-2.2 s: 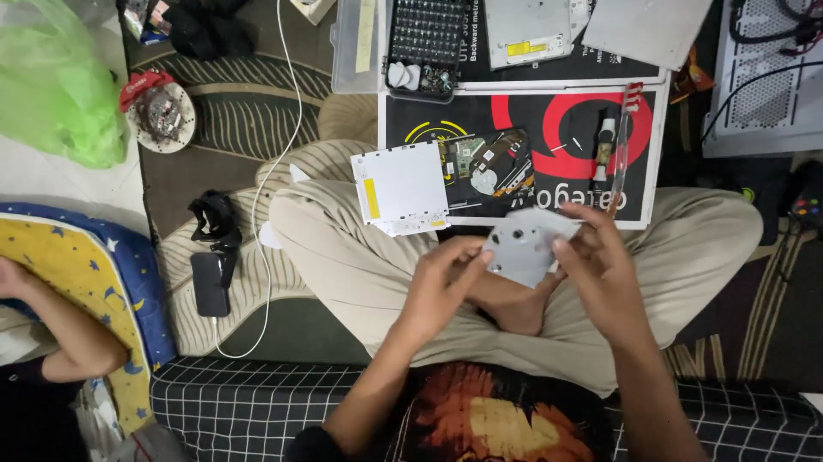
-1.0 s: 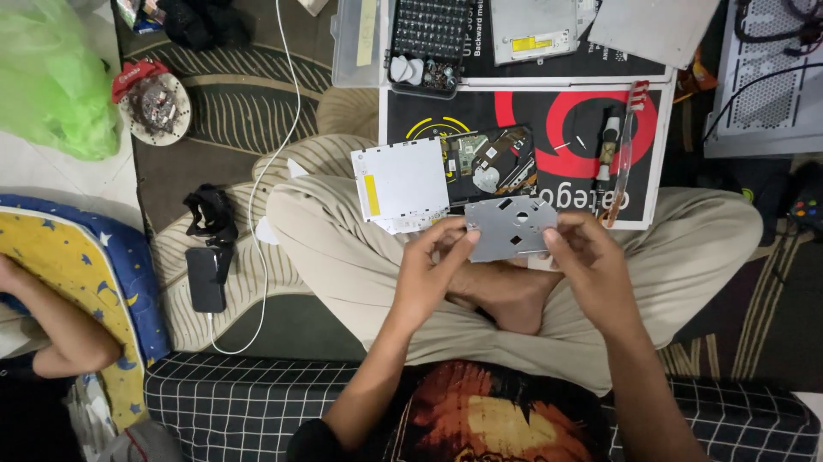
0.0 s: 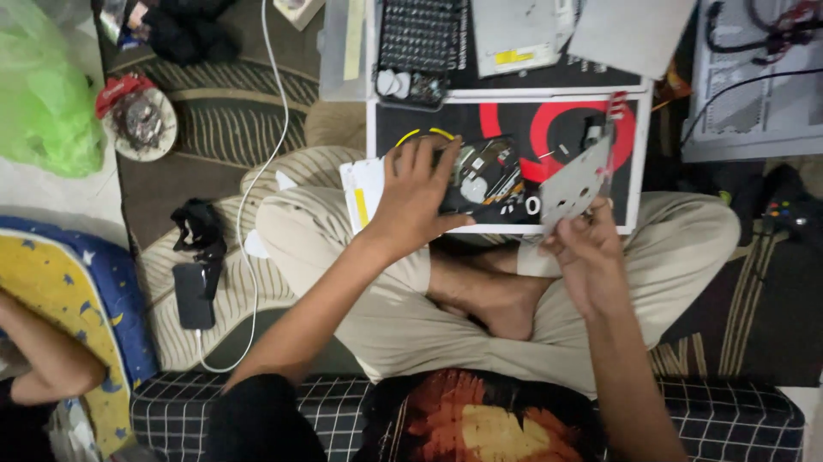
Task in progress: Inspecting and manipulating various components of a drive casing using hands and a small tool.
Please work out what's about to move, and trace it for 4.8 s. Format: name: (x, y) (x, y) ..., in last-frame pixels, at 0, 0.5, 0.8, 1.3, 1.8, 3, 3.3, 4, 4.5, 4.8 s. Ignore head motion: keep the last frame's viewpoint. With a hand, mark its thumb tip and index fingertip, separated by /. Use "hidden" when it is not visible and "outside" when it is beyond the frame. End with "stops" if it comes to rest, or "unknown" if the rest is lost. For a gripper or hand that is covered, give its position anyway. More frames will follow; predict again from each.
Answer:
small perforated metal plate: (575, 184) (553, 239) (593, 258) (586, 183) (584, 169) (477, 174) (484, 169) stops
opened slim optical drive: (469, 177) (467, 166) (466, 161) (475, 167) (467, 177) (425, 186) (430, 180) stops
left hand: (467, 223)/(458, 145) (467, 213)/(447, 127) (467, 211)/(447, 123) (467, 216)/(468, 128) (458, 217)/(470, 139) (464, 206)/(460, 144) (469, 203)/(465, 145) (472, 202)/(464, 143) (468, 198)/(458, 141) (466, 195)/(452, 139)
right hand: (566, 224)/(577, 202) (563, 242)/(587, 242) (584, 262)/(607, 256) (551, 214)/(599, 185) (607, 187)/(614, 181) (511, 165)/(518, 136) (519, 152)/(519, 132) (530, 153)/(526, 134) (520, 163)/(527, 136) (517, 156)/(525, 134)

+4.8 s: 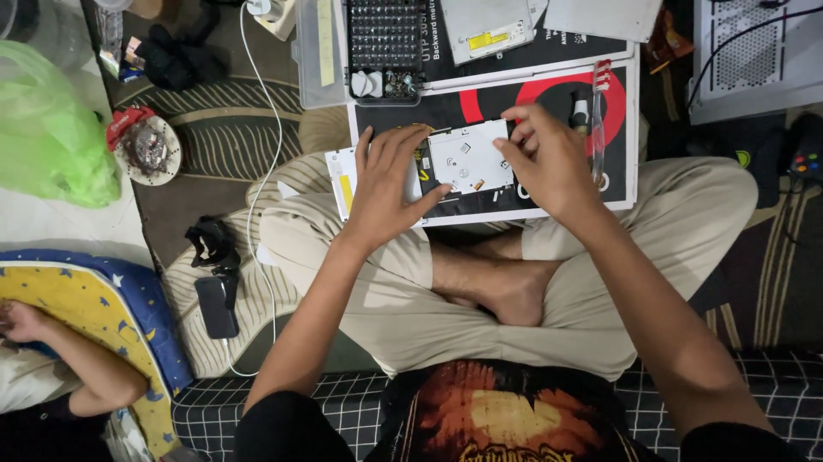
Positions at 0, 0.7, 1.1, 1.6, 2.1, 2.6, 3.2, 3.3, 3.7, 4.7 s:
small perforated metal plate: (469, 158) (468, 158) (466, 157) (465, 157) (473, 155) (462, 169) (463, 170) (463, 171) (471, 165) (489, 160)
opened slim optical drive: (420, 171) (419, 170) (419, 175) (424, 181) (427, 171) (420, 182) (418, 185) (419, 185) (426, 178) (441, 186)
left hand: (451, 188)/(430, 132) (454, 189)/(432, 132) (448, 190)/(440, 134) (450, 206)/(448, 129) (461, 206)/(436, 118) (461, 220)/(444, 140) (460, 220)/(446, 150) (459, 220)/(445, 152) (466, 214)/(448, 141) (471, 208)/(462, 167)
right hand: (501, 141)/(507, 118) (499, 144)/(503, 113) (501, 151)/(505, 117) (498, 160)/(505, 123) (507, 182)/(516, 167) (485, 206)/(505, 201) (484, 205)/(506, 201) (483, 204)/(506, 203) (500, 193)/(514, 193) (491, 175)/(515, 146)

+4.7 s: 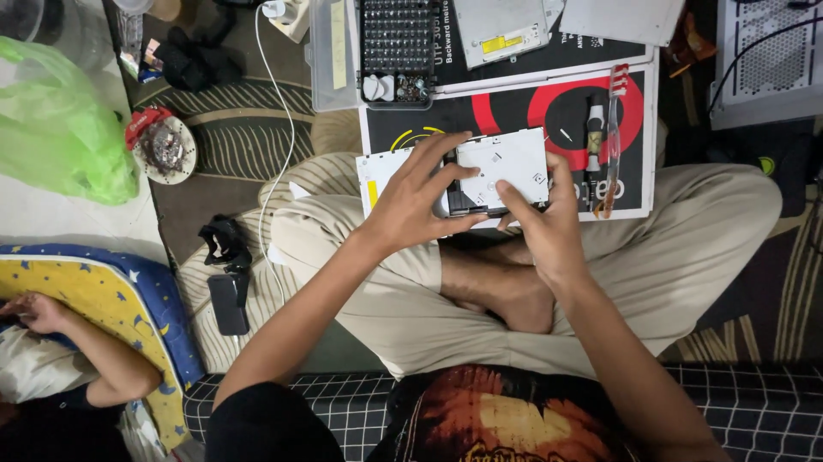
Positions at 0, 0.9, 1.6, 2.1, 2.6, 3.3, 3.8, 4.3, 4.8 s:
opened slim optical drive: (454, 193) (454, 181) (466, 185) (472, 186) (489, 213) (505, 209) (503, 216) (488, 243) (486, 253)
left hand: (484, 216)/(475, 174) (442, 242)/(437, 143) (464, 239)/(468, 141) (484, 252)/(480, 147) (419, 189)/(473, 184) (461, 227)/(448, 185) (478, 240)/(460, 211) (465, 254)/(454, 235) (465, 261)/(456, 230)
right hand: (504, 183)/(529, 154) (504, 185)/(538, 155) (499, 188)/(525, 156) (537, 182)/(507, 152) (589, 150)/(582, 120) (573, 175)/(578, 136) (572, 193)/(578, 158) (549, 194)/(543, 186) (560, 211)/(567, 209)

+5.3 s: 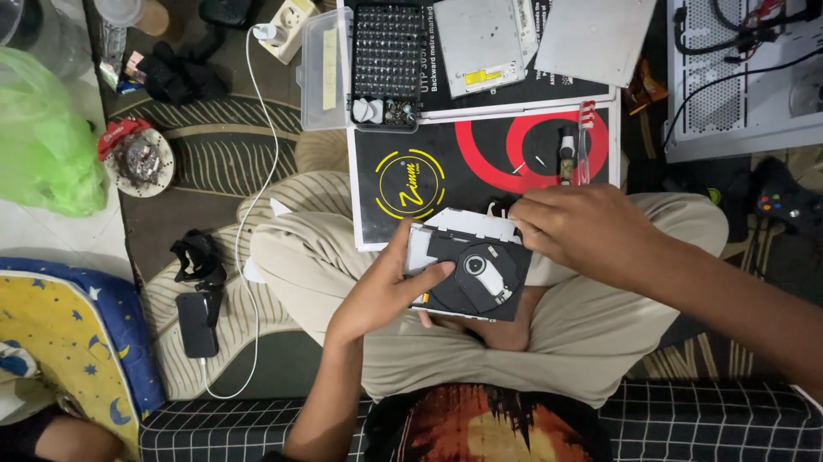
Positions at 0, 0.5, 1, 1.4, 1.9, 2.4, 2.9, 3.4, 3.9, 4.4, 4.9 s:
opened slim optical drive: (468, 264) (481, 258) (512, 257) (504, 252) (499, 242) (439, 277) (460, 247) (481, 245) (475, 252) stops
left hand: (453, 264)/(435, 204) (464, 266)/(453, 221) (501, 259)/(485, 228) (493, 255)/(481, 228) (484, 246)/(469, 207) (421, 278)/(416, 249) (448, 255)/(433, 218) (451, 248)/(439, 203) (463, 262)/(441, 211) stops
right hand: (519, 226)/(524, 226) (567, 203)/(534, 174) (598, 213)/(539, 195) (579, 240)/(559, 220) (570, 236)/(550, 213) (485, 280)/(472, 259) (521, 257)/(503, 236) (541, 253)/(515, 234) (533, 260)/(508, 237) (540, 261)/(513, 233) (551, 257)/(521, 228)

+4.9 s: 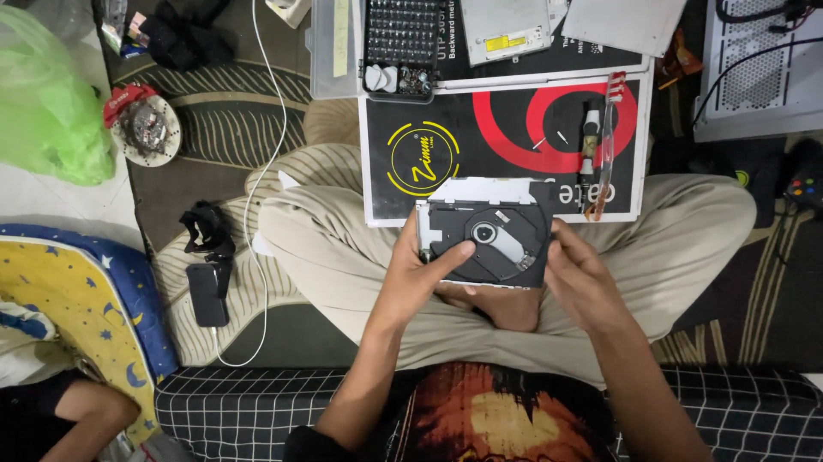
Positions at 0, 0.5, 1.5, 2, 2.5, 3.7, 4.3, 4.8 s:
opened slim optical drive: (485, 234) (513, 255) (505, 236) (493, 257) (490, 256) (452, 200) (457, 198) (449, 209)
left hand: (467, 242)/(449, 195) (510, 260)/(493, 218) (500, 247)/(485, 213) (480, 265)/(480, 214) (475, 259)/(481, 216) (437, 226)/(399, 186) (433, 226)/(395, 187) (449, 239)/(396, 195)
right hand: (563, 241)/(533, 210) (630, 198)/(631, 117) (641, 172)/(591, 118) (538, 262)/(527, 182) (531, 252)/(521, 191) (540, 233)/(518, 235) (527, 247)/(548, 202) (515, 250)/(533, 222)

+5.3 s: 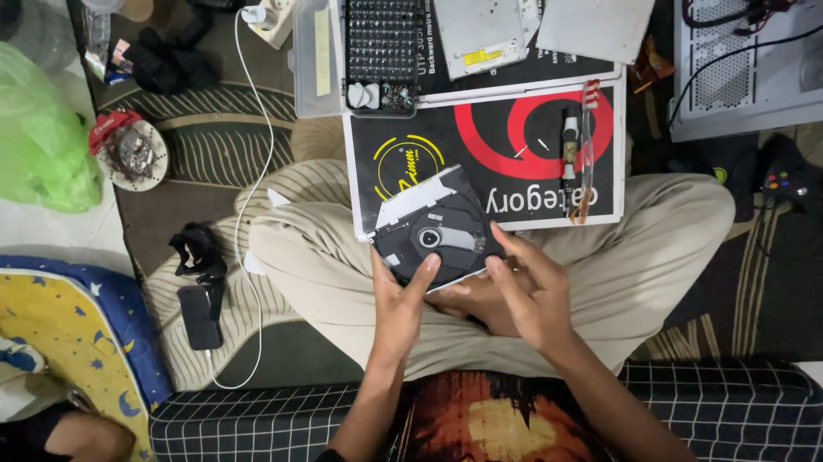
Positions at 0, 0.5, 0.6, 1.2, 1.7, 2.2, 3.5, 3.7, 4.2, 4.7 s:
opened slim optical drive: (433, 231) (432, 247) (432, 250) (466, 282) (457, 241) (430, 226) (451, 222) (452, 227) (461, 237) (472, 247)
plain gray metal drive cover: (594, 27) (594, 27) (594, 27) (594, 27) (594, 27) (583, 13) (638, 215) (629, 217) (646, 221) (638, 226)
left hand: (434, 253)/(388, 213) (424, 269)/(395, 226) (427, 273)/(402, 228) (452, 294)/(455, 264) (450, 259)/(439, 231) (414, 243)/(406, 207) (451, 256)/(429, 209) (449, 259)/(432, 214) (453, 272)/(442, 223) (460, 280)/(453, 233)
right hand: (494, 259)/(497, 227) (486, 277)/(489, 244) (489, 278)/(489, 249) (490, 277)/(482, 273) (506, 248)/(497, 233) (618, 29)/(630, 35) (724, 223)/(673, 135) (745, 226)/(664, 144) (752, 257)/(687, 165) (747, 271)/(686, 169)

